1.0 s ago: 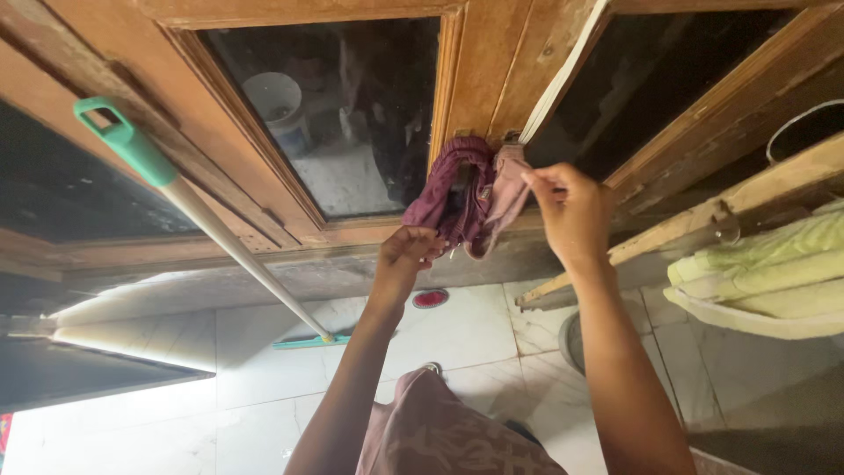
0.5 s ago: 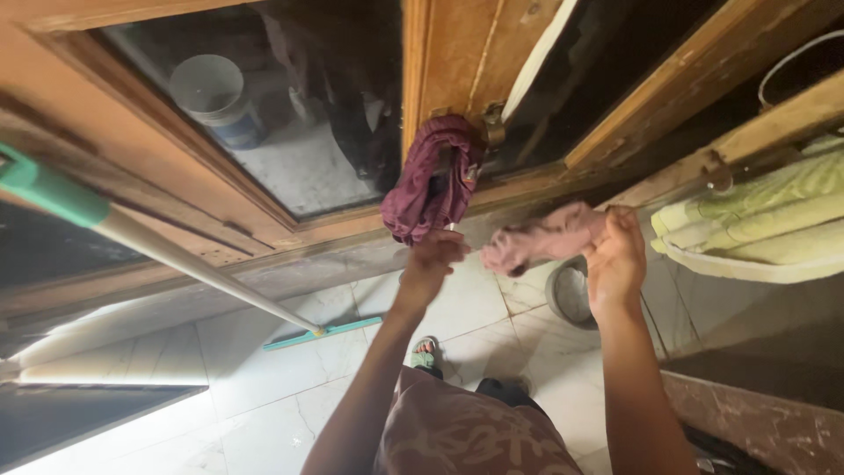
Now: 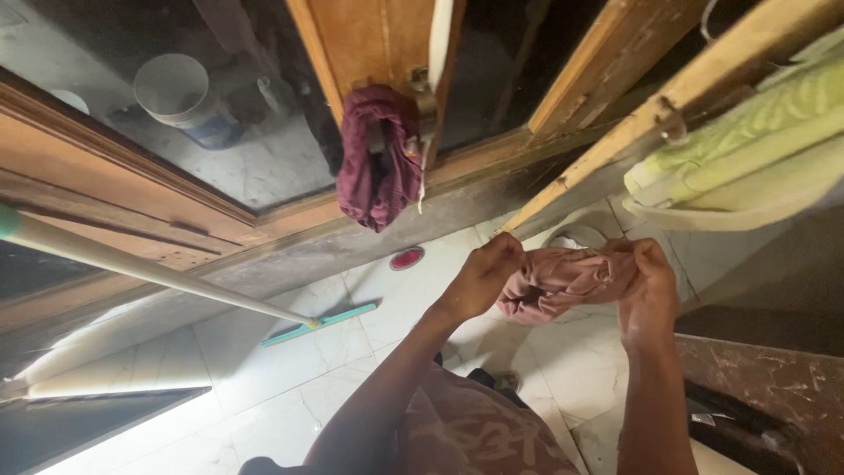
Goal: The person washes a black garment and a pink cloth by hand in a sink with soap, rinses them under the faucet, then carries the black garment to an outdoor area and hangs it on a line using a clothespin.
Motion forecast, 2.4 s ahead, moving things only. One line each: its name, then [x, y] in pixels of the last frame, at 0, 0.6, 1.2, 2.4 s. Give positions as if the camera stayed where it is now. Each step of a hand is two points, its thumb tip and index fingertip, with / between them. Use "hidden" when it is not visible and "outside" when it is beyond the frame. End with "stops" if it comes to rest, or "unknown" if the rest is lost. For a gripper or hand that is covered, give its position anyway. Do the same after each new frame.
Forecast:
pink cloth: [564, 281] [745, 369] outside outside
left hand: [522, 258]/[522, 262] [733, 328]/[750, 327] outside outside
right hand: [642, 251]/[630, 256] [830, 377]/[818, 368] outside outside

